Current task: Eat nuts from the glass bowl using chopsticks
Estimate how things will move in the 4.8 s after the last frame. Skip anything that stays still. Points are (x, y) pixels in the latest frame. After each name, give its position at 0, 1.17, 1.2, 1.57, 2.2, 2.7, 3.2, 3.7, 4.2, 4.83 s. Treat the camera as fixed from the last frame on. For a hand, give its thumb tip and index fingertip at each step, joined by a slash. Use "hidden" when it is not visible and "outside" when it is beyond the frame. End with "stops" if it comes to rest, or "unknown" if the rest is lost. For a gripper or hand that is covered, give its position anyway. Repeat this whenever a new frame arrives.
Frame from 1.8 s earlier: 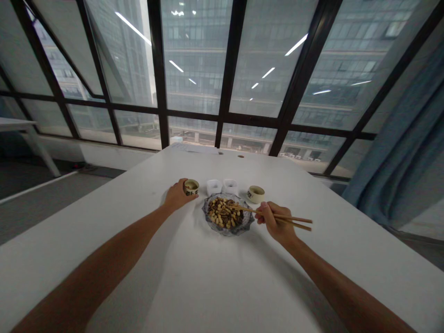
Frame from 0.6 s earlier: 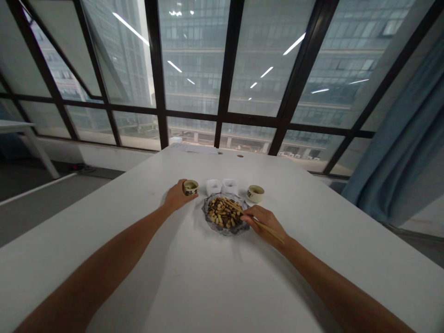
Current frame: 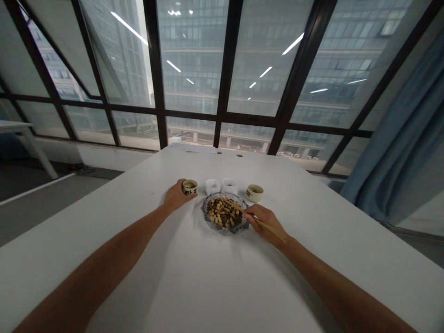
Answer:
pair of wooden chopsticks: (262, 225) (288, 202) (291, 202) (318, 207) (309, 210) (300, 199) (271, 197) (270, 194) (269, 202) (277, 198)
left hand: (196, 194)/(187, 181) (210, 181)/(201, 168) (215, 180)/(207, 167) (256, 199)/(253, 184) (255, 204)/(255, 190) (240, 186)/(241, 181) (202, 186)/(201, 187) (198, 186)/(198, 187) (196, 189)/(196, 190) (190, 186)/(181, 175)
right hand: (243, 214)/(242, 217) (280, 191)/(274, 198) (283, 190)/(277, 198) (310, 194)/(301, 202) (297, 198)/(290, 207) (286, 183)/(282, 202) (257, 185)/(260, 203) (260, 181)/(258, 199) (254, 192)/(260, 208) (270, 184)/(265, 199)

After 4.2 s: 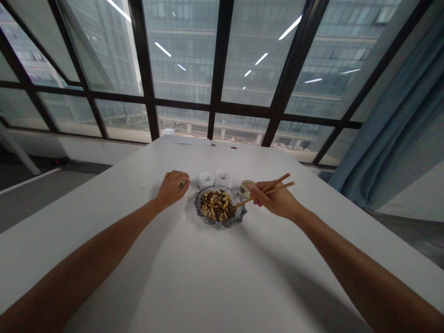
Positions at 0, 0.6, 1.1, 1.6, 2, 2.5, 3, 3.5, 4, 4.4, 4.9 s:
pair of wooden chopsticks: (262, 194) (270, 190) (267, 191) (268, 189) (265, 203) (268, 212) (268, 205) (271, 198) (269, 194) (269, 179) (271, 184)
left hand: (189, 182)/(189, 184) (183, 179)/(173, 168) (187, 185)/(176, 173) unknown
right hand: (247, 185)/(253, 201) (263, 176)/(258, 191) (256, 179)/(253, 193) (259, 177)/(255, 191) (269, 188)/(261, 200) (268, 198)/(254, 207) (273, 192)/(258, 202) (278, 185)/(263, 194) (275, 181)/(260, 190) (274, 165)/(259, 175) (269, 172)/(258, 180)

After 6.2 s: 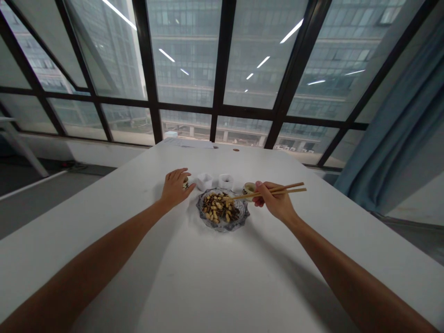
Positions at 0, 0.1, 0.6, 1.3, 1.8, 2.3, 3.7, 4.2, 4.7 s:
pair of wooden chopsticks: (267, 192) (268, 196) (271, 204) (265, 200) (267, 212) (266, 210) (264, 218) (238, 197) (243, 186)
left hand: (194, 184)/(191, 176) (192, 184)/(188, 174) (190, 185)/(183, 174) (189, 184)/(181, 174) (189, 186)/(175, 175) (189, 186)/(176, 177) (189, 191)/(184, 175) stops
right hand: (256, 181)/(253, 193) (254, 186)/(252, 198) (256, 193)/(255, 211) (255, 190)/(252, 203) (256, 201)/(253, 211) (266, 197)/(257, 205) (255, 209)/(250, 216) (228, 191)/(226, 198) (233, 174)/(230, 190)

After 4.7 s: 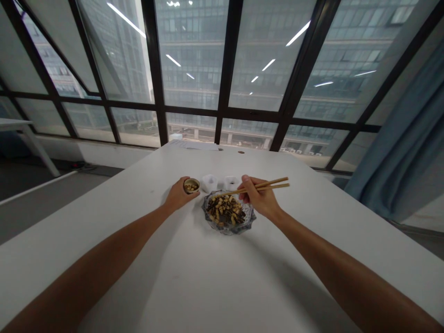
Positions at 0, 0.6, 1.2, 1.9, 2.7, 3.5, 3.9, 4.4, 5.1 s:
pair of wooden chopsticks: (250, 189) (253, 200) (264, 208) (267, 208) (265, 233) (276, 205) (272, 221) (272, 216) (286, 203)
cream cup with black characters: (191, 186) (189, 186) (189, 186) (189, 186) (189, 185) (178, 182) stops
left hand: (198, 193)/(190, 179) (197, 189)/(188, 180) (196, 189)/(187, 180) (197, 189)/(188, 180) (196, 189)/(187, 180) (187, 183)/(174, 173) (212, 185)/(207, 170) (208, 187)/(211, 170) (232, 188)/(236, 170)
right hand: (240, 176)/(236, 192) (244, 186)/(243, 201) (260, 193)/(252, 207) (267, 195)/(258, 205) (251, 233)/(246, 228) (281, 193)/(267, 201) (259, 214)/(253, 217) (263, 207)/(258, 213) (283, 192)/(273, 198)

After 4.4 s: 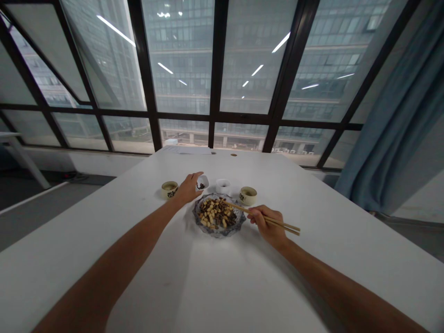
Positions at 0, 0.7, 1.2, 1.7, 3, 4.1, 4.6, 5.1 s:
pair of wooden chopsticks: (261, 216) (274, 203) (257, 189) (258, 201) (249, 203) (264, 194) (266, 196) (262, 191)
left hand: (201, 191)/(203, 174) (225, 191)/(228, 173) (226, 191)/(229, 173) (224, 187)/(221, 177) (205, 201)/(205, 196) (200, 196)/(201, 193) (179, 189)/(170, 179) (179, 193)/(167, 179)
right hand: (252, 208)/(248, 214) (270, 192)/(262, 199) (249, 181)/(247, 189) (242, 189)/(250, 208) (239, 194)/(244, 207) (247, 188)/(251, 202) (248, 189)/(252, 202) (253, 181)/(251, 194)

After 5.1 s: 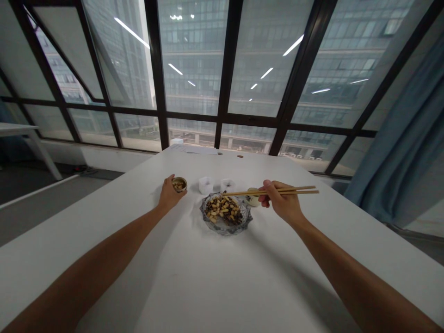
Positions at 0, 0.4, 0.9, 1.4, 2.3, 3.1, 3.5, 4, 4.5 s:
pair of wooden chopsticks: (271, 191) (267, 206) (267, 204) (270, 203) (280, 193) (266, 202) (265, 195) (261, 208) (270, 193)
left hand: (185, 190)/(175, 176) (185, 190)/(178, 175) (185, 188)/(174, 177) (188, 183)/(175, 172) (227, 190)/(233, 174) (229, 189)/(229, 175) (208, 190)/(211, 186) (204, 194)/(209, 192) (204, 194)/(208, 191)
right hand: (263, 181)/(259, 194) (247, 200)/(249, 210) (250, 199)/(252, 207) (251, 196)/(253, 205) (264, 183)/(265, 195) (249, 192)/(258, 207) (252, 184)/(254, 199) (245, 203)/(254, 216) (259, 184)/(261, 198)

